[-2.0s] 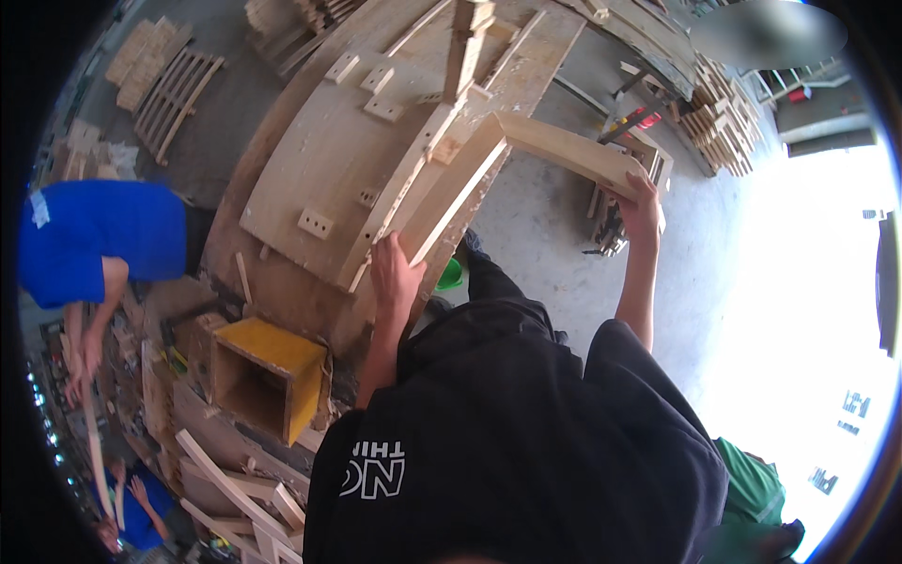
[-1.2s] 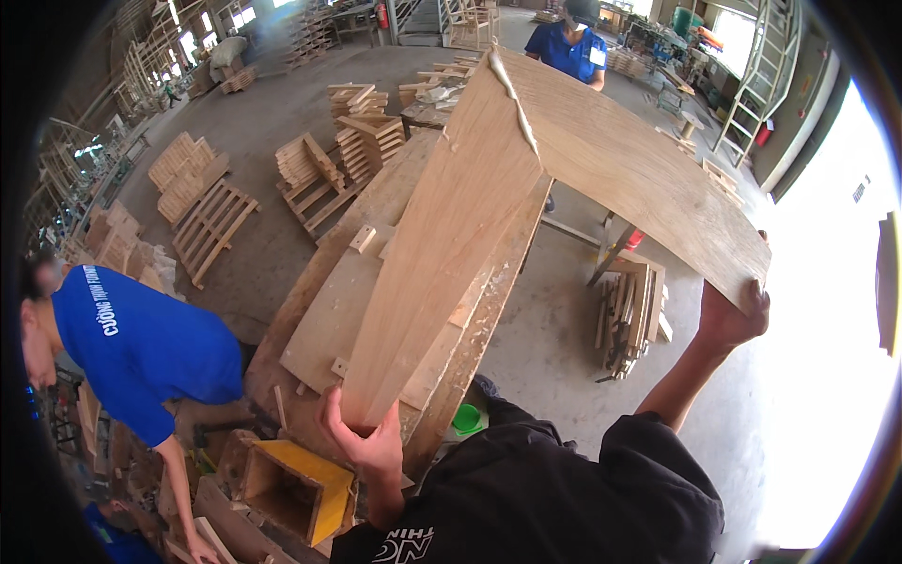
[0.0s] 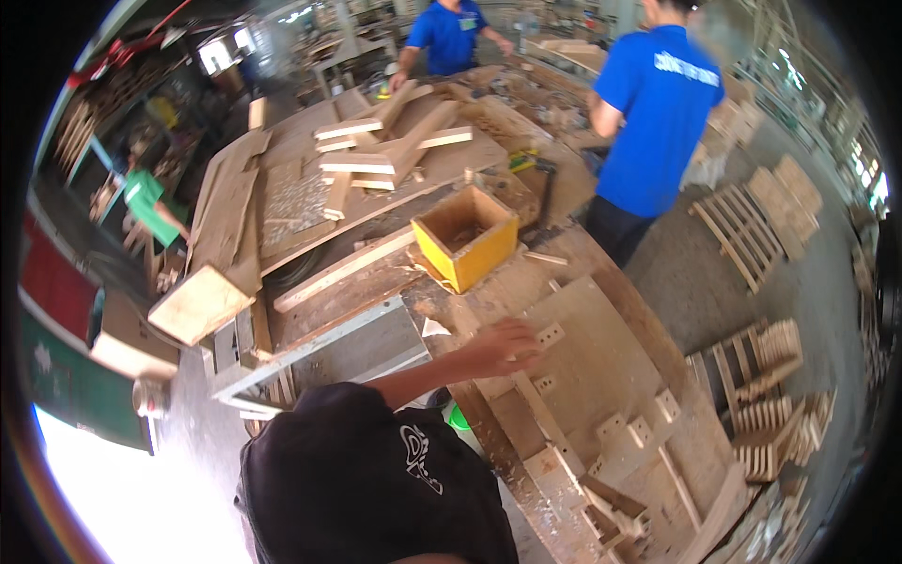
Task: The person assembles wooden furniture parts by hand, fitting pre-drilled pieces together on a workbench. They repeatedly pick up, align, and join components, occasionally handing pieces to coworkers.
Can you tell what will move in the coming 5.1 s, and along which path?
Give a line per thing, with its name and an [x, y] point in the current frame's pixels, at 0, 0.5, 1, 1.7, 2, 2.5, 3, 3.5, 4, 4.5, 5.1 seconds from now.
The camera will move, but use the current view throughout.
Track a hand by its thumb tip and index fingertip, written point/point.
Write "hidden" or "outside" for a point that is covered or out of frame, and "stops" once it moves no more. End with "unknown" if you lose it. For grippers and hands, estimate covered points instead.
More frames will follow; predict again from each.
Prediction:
L-shaped wooden frame piece: [406, 152] [406, 152] [406, 152] [386, 84] [511, 224] [526, 449] [553, 464] [547, 457] [519, 436] [469, 444] [547, 463]
left hand: [535, 360]/[539, 348] [374, 239]/[370, 230] [344, 302]/[345, 301] [323, 240]/[308, 222] [406, 210]/[415, 161] [486, 402]/[500, 390] [511, 419]/[547, 401] [513, 418]/[549, 399] [475, 345]/[484, 310] [475, 343]/[478, 331] [480, 359]/[482, 335]
right hand: [646, 525]/[639, 538] [700, 480]/[712, 487] [410, 168]/[413, 142] [362, 101]/[381, 99] [554, 40]/[585, 51] [547, 498]/[567, 525] [574, 502]/[585, 544] [585, 487]/[599, 525] [579, 482]/[604, 507] [567, 473]/[594, 485] [583, 495]/[599, 515]

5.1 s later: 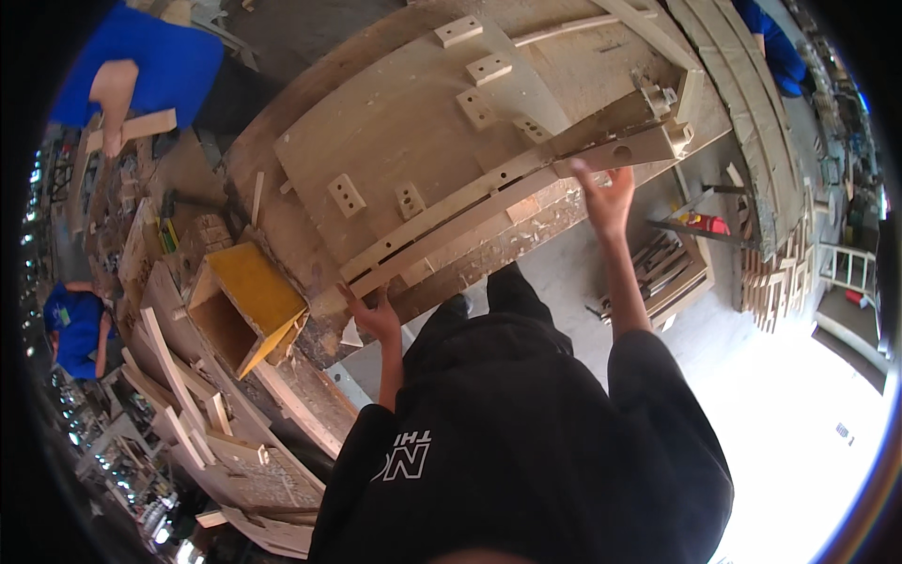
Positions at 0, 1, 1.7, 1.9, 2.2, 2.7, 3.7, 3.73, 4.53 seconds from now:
L-shaped wooden frame piece: [514, 195] [680, 223] [632, 44] [625, 62] [626, 44] hidden hidden hidden hidden
L-shaped wooden frame piece: [176, 381] [176, 381] [176, 381] [176, 381] [176, 381] [176, 381] [413, 309] [427, 304] [510, 205]
left hand: [379, 281]/[350, 280] [365, 196]/[333, 160] [353, 182]/[319, 147] [328, 262]/[296, 244] [293, 349]/[268, 348] [326, 487]/[319, 495] [334, 390]/[324, 374] [358, 374]/[346, 358] [470, 234]/[462, 195]
right hand: [571, 165]/[601, 142] [766, 373]/[686, 331] [659, 114]/[683, 108] [651, 110]/[675, 99] outside [243, 450]/[243, 417] [438, 375]/[397, 378] [479, 354]/[446, 355] [639, 202]/[718, 167]

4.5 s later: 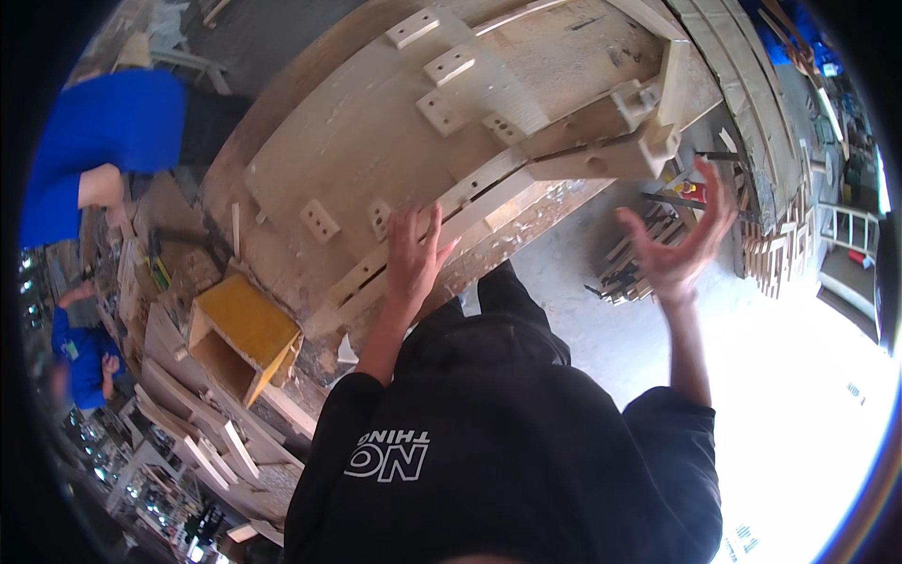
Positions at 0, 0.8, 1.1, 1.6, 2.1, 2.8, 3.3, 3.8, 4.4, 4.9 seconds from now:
L-shaped wooden frame piece: [493, 197] [452, 316] [472, 317] [463, 327] [466, 339] [481, 350] [495, 369] [498, 361] [522, 335] [492, 193]
left hand: [450, 242]/[435, 205] [428, 259]/[406, 229] [425, 251]/[405, 225] [421, 247]/[404, 224] [417, 248]/[404, 227] [414, 244]/[406, 227] [415, 245]/[409, 230] [412, 244]/[410, 230] [421, 258]/[413, 230] [446, 243]/[422, 198]
right hand: [621, 208]/[712, 167] [522, 167]/[611, 146] [525, 171]/[549, 147] [526, 169]/[563, 144] [539, 174]/[576, 132] [548, 175]/[580, 132] [548, 179]/[573, 136] [547, 171]/[574, 136] [534, 188]/[569, 135] [582, 202]/[604, 139]

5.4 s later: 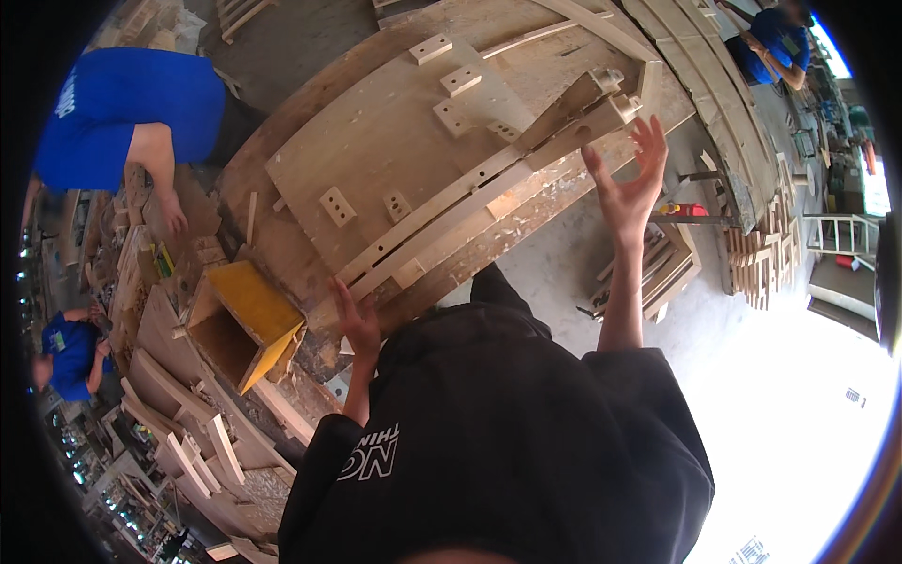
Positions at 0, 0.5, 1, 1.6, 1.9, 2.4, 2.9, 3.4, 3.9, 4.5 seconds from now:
L-shaped wooden frame piece: [500, 183] [489, 193] [500, 186] [510, 209] [488, 212] [769, 49] [619, 45] [609, 24] hidden hidden
L-shaped wooden frame piece: hidden hidden hidden hidden hidden hidden hidden hidden [173, 494] [164, 440]
left hand: [371, 291]/[341, 275] [370, 287]/[342, 283] [404, 287]/[383, 265] [442, 271]/[428, 237] [361, 298]/[340, 263] outside [412, 111]/[408, 91] [367, 204]/[357, 191] [265, 409]/[249, 411] [366, 487]/[362, 498]
right hand: [583, 145]/[653, 117] [553, 132]/[642, 123] [577, 147]/[592, 128] [648, 261]/[589, 257] [658, 281]/[569, 294] [789, 233]/[715, 163] [641, 119]/[665, 110] [660, 55]/[670, 41] [190, 391]/[174, 374] [195, 464]/[173, 451]

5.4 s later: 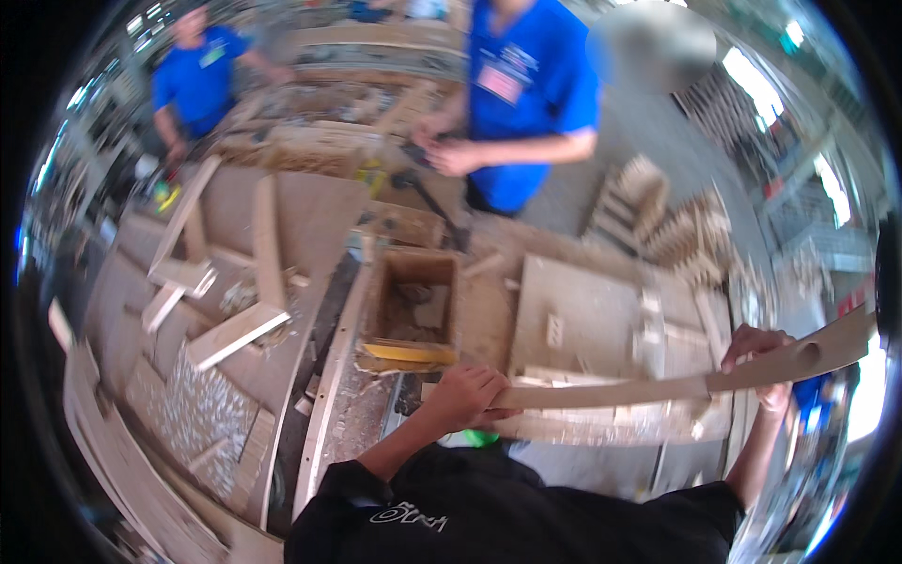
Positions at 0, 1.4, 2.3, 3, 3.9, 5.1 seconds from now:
L-shaped wooden frame piece: [669, 389] [649, 389] [655, 391] [636, 396] [637, 400] [621, 457]
left hand: [511, 412]/[499, 383] [551, 411]/[559, 375] [566, 411]/[575, 387] [523, 402]/[506, 368] [500, 392]/[481, 368] [481, 398]/[463, 377]
right hand: [760, 392]/[735, 357] [665, 402]/[688, 414] [683, 394]/[713, 407] [686, 393]/[718, 406] [648, 397]/[668, 405] [660, 406]/[670, 403]

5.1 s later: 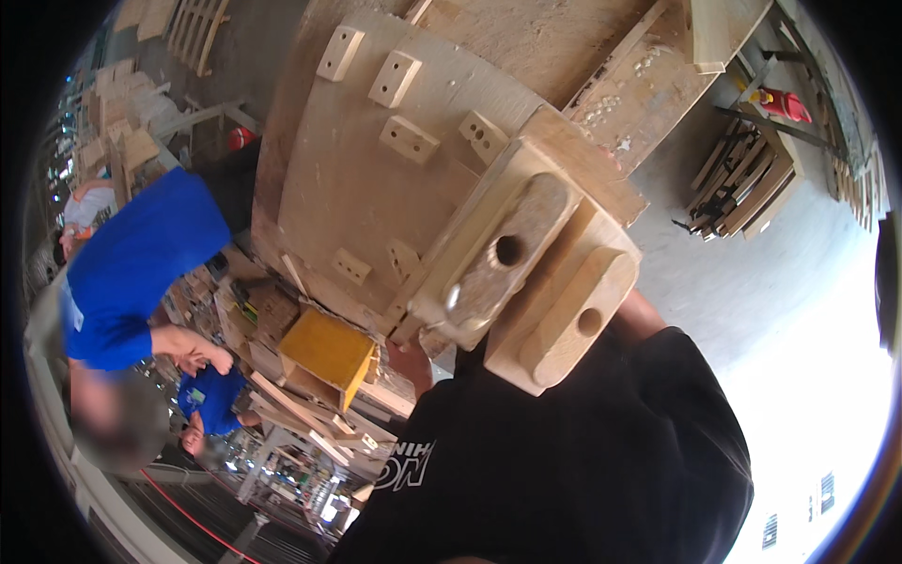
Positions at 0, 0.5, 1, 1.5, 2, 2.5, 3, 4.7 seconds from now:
L-shaped wooden frame piece: [564, 310] [503, 216] [492, 220] [475, 270] [497, 217] [540, 210] [510, 315] [486, 235]
left hand: [415, 326]/[391, 329] [417, 324]/[399, 324] [419, 312]/[397, 312] [463, 297]/[413, 290] [492, 264]/[437, 244] [491, 238]/[444, 214] [478, 241]/[457, 223] [509, 214]/[456, 192]
right hand: [538, 203]/[562, 159] [550, 191]/[541, 167] [509, 181]/[552, 124] [520, 226]/[733, 186] [527, 165]/[652, 131] [514, 211]/[544, 144] [524, 211]/[536, 148] [533, 197]/[631, 138]

